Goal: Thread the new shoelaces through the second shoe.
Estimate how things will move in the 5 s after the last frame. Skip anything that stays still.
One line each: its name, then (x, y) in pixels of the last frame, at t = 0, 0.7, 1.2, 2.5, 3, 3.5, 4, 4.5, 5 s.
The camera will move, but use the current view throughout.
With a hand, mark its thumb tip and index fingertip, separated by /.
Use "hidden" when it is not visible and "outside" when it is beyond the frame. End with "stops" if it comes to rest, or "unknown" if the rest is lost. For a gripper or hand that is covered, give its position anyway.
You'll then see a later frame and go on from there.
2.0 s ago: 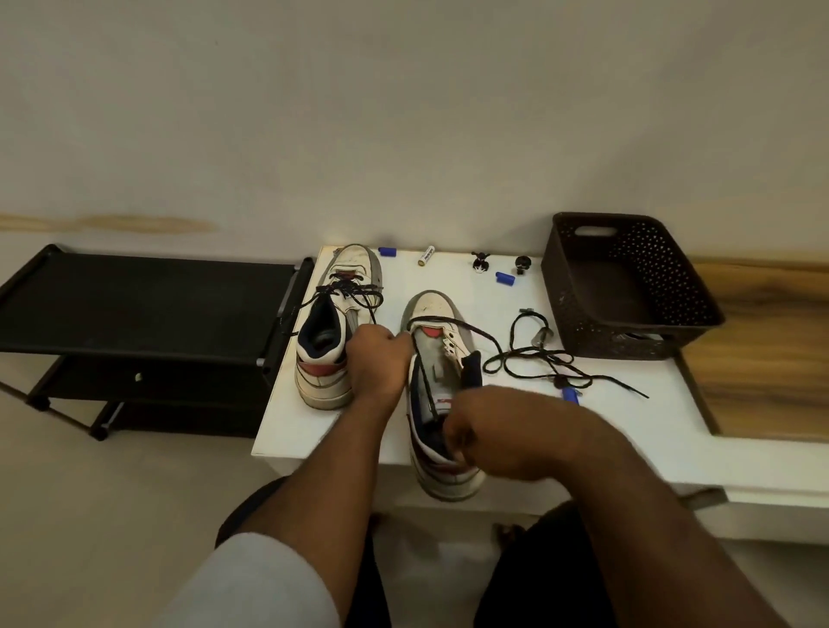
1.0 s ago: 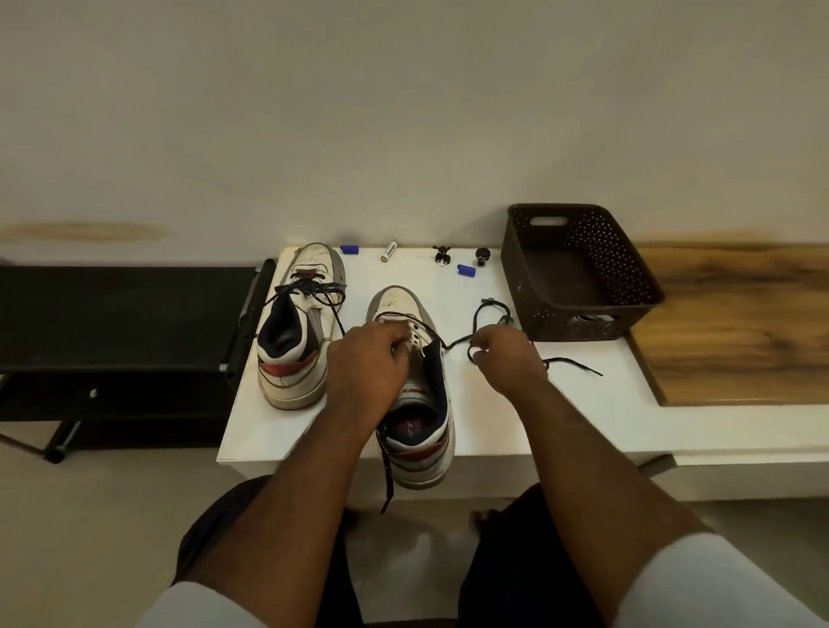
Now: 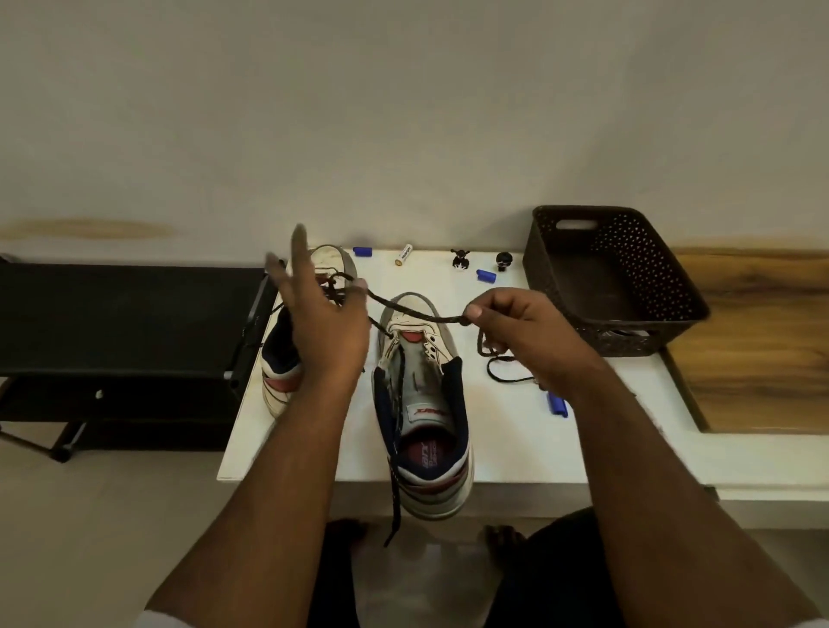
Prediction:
black shoelace: (438, 317) (446, 302) (441, 289) (309, 260) (447, 306) (437, 310) (438, 311) (449, 333) (405, 342)
left hand: (358, 275)/(323, 223) (419, 302)/(428, 299) (392, 285)/(403, 276) (390, 334)/(398, 268) (419, 342)/(420, 328) (425, 337)/(426, 335) (428, 337)/(430, 335) (431, 351)/(428, 356) (432, 467)/(430, 473)
right hand: (467, 306)/(456, 318) (463, 307)/(463, 313) (466, 310)/(469, 311) (451, 331)/(458, 355) (454, 337)/(455, 324) (456, 321)/(443, 306) (439, 332)/(446, 306) (469, 381)/(464, 367) (468, 377)/(463, 363)

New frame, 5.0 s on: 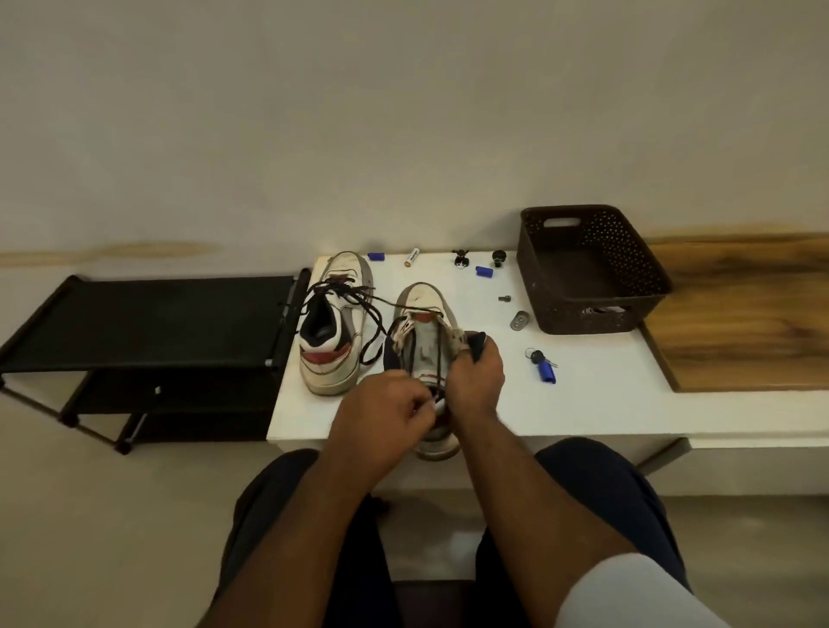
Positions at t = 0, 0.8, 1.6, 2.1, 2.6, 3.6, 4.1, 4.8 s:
black shoelace: (408, 308) (398, 357) (423, 264) (421, 261) (423, 260) (407, 264) (405, 256) (424, 284)
left hand: (433, 404)/(432, 411) (379, 440)/(395, 387) (429, 206)/(423, 193) (430, 179)/(429, 170) (431, 170)/(433, 178) (400, 176)/(402, 179) (388, 151)/(392, 150) (437, 314)/(427, 306)
right hand: (464, 346)/(459, 336) (419, 382)/(411, 369) (433, 205)/(424, 190) (424, 182)/(415, 177) (432, 183)/(424, 179) (402, 226)/(394, 225) (407, 268)/(405, 270) (426, 265)/(417, 272)

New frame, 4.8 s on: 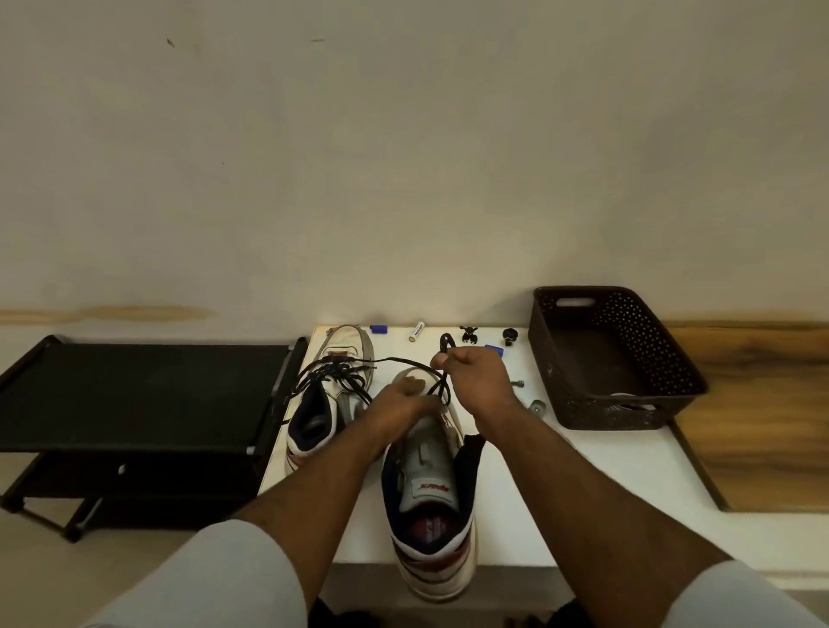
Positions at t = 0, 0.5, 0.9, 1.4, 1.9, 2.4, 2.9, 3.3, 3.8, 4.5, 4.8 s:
black shoelace: (434, 375) (433, 315) (436, 291) (417, 310) (408, 318) (402, 362) (422, 284) (432, 278) (420, 319) (417, 360) (419, 360)
left hand: (447, 409)/(434, 395) (457, 431)/(432, 399) (447, 310)/(423, 290) (425, 257)/(415, 281) (418, 262)/(420, 269) (452, 416)/(419, 428) (432, 425)/(420, 416) (413, 321)/(380, 322) (419, 270)/(420, 291) (455, 409)/(389, 399) (455, 427)/(370, 418)
right hand: (436, 355)/(427, 362) (440, 227)/(424, 232) (437, 211)/(421, 218) (452, 274)/(441, 268) (398, 344)/(393, 359) (408, 346)/(399, 357) (429, 198)/(424, 194) (435, 199)/(428, 206) (436, 287)/(431, 300) (414, 323)/(404, 336) (422, 325)/(413, 337)

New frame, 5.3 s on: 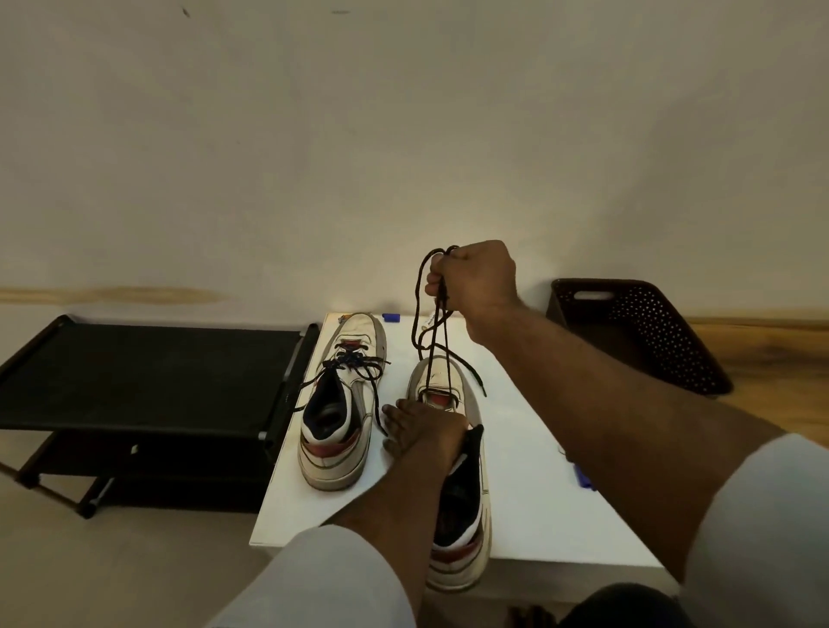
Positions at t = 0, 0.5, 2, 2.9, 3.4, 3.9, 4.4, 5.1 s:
black shoelace: (437, 326) (431, 327) (442, 323) (435, 358) (435, 357) (431, 360) (421, 368) (434, 376)
left hand: (460, 419)/(392, 403) (449, 393)/(420, 378) (471, 399)/(444, 374) (442, 393)/(431, 372) (409, 415)/(413, 395) (439, 394)/(437, 386) (435, 407)/(422, 393) (412, 398)/(417, 396)
right hand: (438, 266)/(435, 273) (429, 278)/(422, 288) (443, 266)/(439, 273) (451, 383)/(451, 383) (493, 420)/(483, 395) (455, 404)/(452, 401) (428, 398)/(426, 385) (468, 399)/(466, 393)

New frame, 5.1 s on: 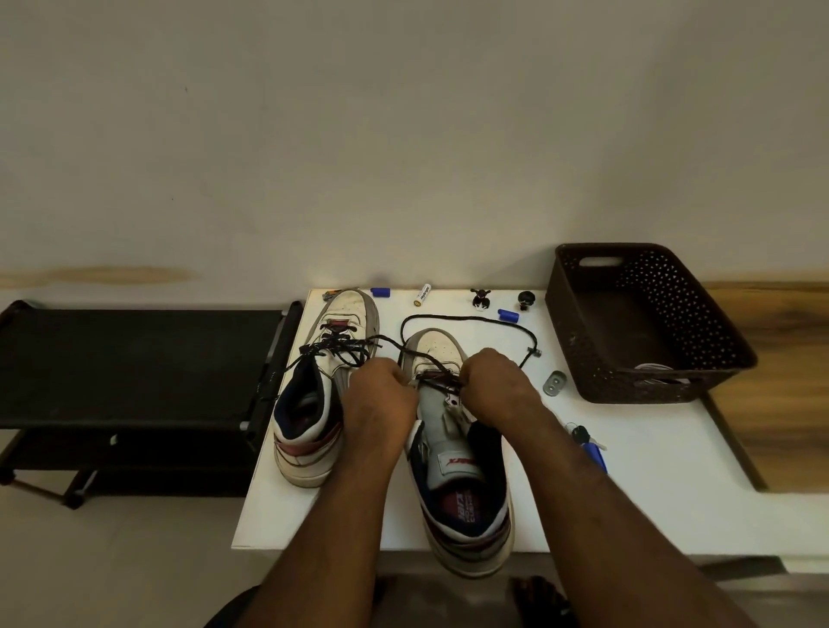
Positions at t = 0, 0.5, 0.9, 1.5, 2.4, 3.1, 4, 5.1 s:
black shoelace: (427, 357) (441, 354) (438, 358) (428, 361) (479, 357) (453, 300) (468, 343) (445, 345)
left hand: (404, 383)/(410, 381) (414, 374)/(424, 324) (431, 383)/(424, 375) (418, 382)/(432, 375) (418, 369)/(419, 391) (365, 283)/(385, 299) (427, 369)/(431, 357) (429, 329)/(423, 358)
right hand: (465, 382)/(463, 373) (467, 394)/(461, 371) (457, 374)/(451, 370) (441, 372)/(429, 375) (542, 298)/(550, 283) (508, 334)/(528, 286) (525, 301)/(515, 305) (457, 348)/(449, 336)

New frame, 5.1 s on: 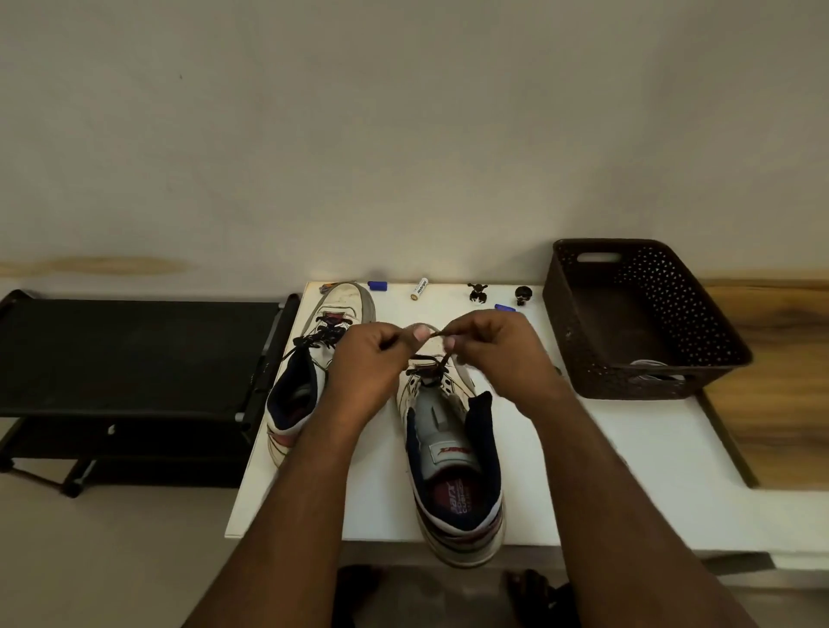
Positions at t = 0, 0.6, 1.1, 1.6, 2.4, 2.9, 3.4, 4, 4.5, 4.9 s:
black shoelace: (439, 339) (437, 348) (431, 349) (429, 350) (424, 363) (413, 361) (415, 361) (410, 359) stops
left hand: (423, 323)/(417, 352) (441, 370)/(439, 359) (419, 367)/(423, 365) (415, 377)/(431, 350) (411, 346)/(406, 363) (406, 396)/(410, 387) (409, 397)/(416, 383) (409, 387)/(415, 382) (374, 343)/(377, 337) (379, 342)/(392, 339)
right hand: (451, 343)/(443, 330) (446, 373)/(441, 370) (456, 368)/(444, 361) (453, 359)/(441, 354) (424, 348)/(419, 340) (431, 376)/(428, 377) (440, 383)/(432, 384) (425, 381)/(421, 383) (428, 388)/(421, 379) (431, 388)/(416, 361)

